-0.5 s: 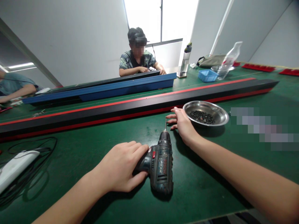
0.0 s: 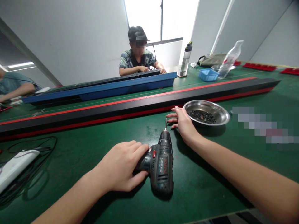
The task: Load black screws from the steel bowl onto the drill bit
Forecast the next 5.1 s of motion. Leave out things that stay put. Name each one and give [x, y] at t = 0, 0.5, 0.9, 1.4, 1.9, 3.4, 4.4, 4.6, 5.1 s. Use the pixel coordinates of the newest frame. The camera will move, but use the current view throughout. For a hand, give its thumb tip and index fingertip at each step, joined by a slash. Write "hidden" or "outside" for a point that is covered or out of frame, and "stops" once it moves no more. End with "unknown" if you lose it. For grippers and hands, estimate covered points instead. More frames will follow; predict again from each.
black cordless drill: [161, 164] [160, 164] [160, 164] [157, 148] [157, 147] [161, 157] [162, 157] [162, 157] [160, 162]
small black screw: [167, 118] [167, 118] [167, 118] [153, 113] [153, 112] hidden hidden hidden hidden
left hand: [144, 170]/[148, 156] [145, 170]/[148, 155] [145, 171]/[149, 155] [146, 156]/[145, 142] [146, 155]/[143, 142] [147, 166]/[149, 148] [146, 166]/[149, 147] [147, 166]/[149, 147] [146, 169]/[149, 151]
right hand: [175, 106]/[172, 111] [174, 108]/[171, 111] [165, 113]/[163, 122] [164, 117]/[163, 116] [177, 108]/[175, 112] [191, 112]/[195, 115] [194, 110]/[191, 109] [192, 107]/[190, 106] [171, 114]/[166, 109]

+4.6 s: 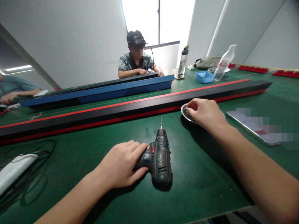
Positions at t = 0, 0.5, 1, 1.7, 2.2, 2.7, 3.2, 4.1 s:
black cordless drill: [160, 158] [159, 163] [159, 162] [159, 163] [159, 162] [160, 162] [159, 162] [155, 148]
small black screw: hidden [165, 118] [164, 118] [164, 119] [165, 119] [165, 119] [164, 117] [151, 114]
left hand: [145, 166]/[148, 148] [144, 169]/[147, 152] [144, 169]/[147, 153] [144, 169]/[147, 152] [144, 170]/[147, 152] [144, 169]/[148, 152] [145, 169]/[148, 152] [144, 155]/[142, 144]
right hand: [188, 109]/[187, 108] [168, 116]/[164, 111] [166, 118]/[162, 113] [166, 121]/[161, 114] [169, 123]/[162, 117] [168, 121]/[162, 117] [169, 122]/[163, 115] [164, 123]/[161, 117]

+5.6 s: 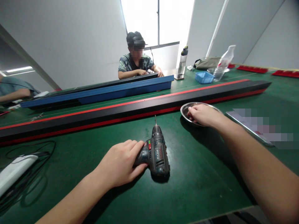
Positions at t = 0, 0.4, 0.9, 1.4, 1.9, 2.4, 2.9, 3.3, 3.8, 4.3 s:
black cordless drill: [156, 154] [157, 155] [157, 155] [157, 155] [156, 155] [157, 161] stops
small black screw: hidden hidden hidden hidden [175, 109] [163, 115] [162, 118] stops
left hand: [143, 163]/[145, 147] [143, 162]/[145, 148] [143, 163]/[145, 147] [143, 163]/[145, 147] [143, 163]/[145, 147] [143, 167]/[146, 150] [144, 169]/[146, 154] stops
right hand: [188, 108]/[188, 115] [187, 112]/[188, 118] [186, 113]/[187, 115] [188, 115]/[186, 113] [177, 110]/[173, 108] [165, 117]/[162, 116] [163, 118]/[160, 116] [163, 118]/[159, 116] [163, 119]/[158, 116] [165, 120]/[158, 116]

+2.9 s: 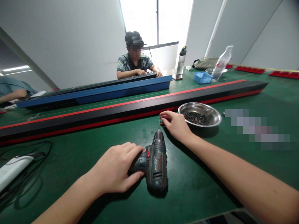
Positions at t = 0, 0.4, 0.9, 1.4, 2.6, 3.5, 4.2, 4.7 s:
black cordless drill: [155, 164] [155, 164] [155, 164] [156, 164] [154, 152] [154, 150] stops
small black screw: [160, 118] [160, 119] [159, 119] [160, 119] [151, 117] [149, 115] stops
left hand: [141, 171]/[144, 155] [140, 171]/[144, 154] [141, 172]/[144, 155] [141, 171]/[144, 156] [142, 161]/[143, 146] [142, 158]/[141, 145] stops

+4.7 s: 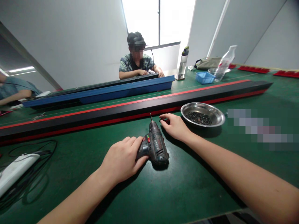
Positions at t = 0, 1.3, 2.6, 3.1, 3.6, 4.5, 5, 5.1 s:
right hand: [162, 121]/[158, 117] [161, 121]/[158, 118] [165, 116]/[162, 114] [184, 109]/[191, 115] [183, 110]/[190, 119] stops

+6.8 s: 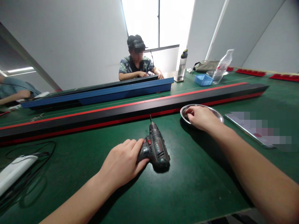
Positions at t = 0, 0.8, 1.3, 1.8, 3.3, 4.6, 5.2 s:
black cordless drill: [156, 149] [156, 148] [156, 148] [156, 148] [156, 149] [160, 162] [159, 165]
left hand: [144, 157]/[144, 144] [144, 157]/[143, 143] [144, 157]/[144, 143] [145, 157]/[144, 143] [145, 158]/[144, 143] [145, 169]/[148, 151] [144, 172]/[148, 154]
right hand: [187, 115]/[185, 114] [183, 113]/[185, 118] [189, 117]/[184, 111] [183, 114]/[184, 117] [186, 113]/[185, 113] [163, 119]/[161, 116] [164, 118]/[162, 117]

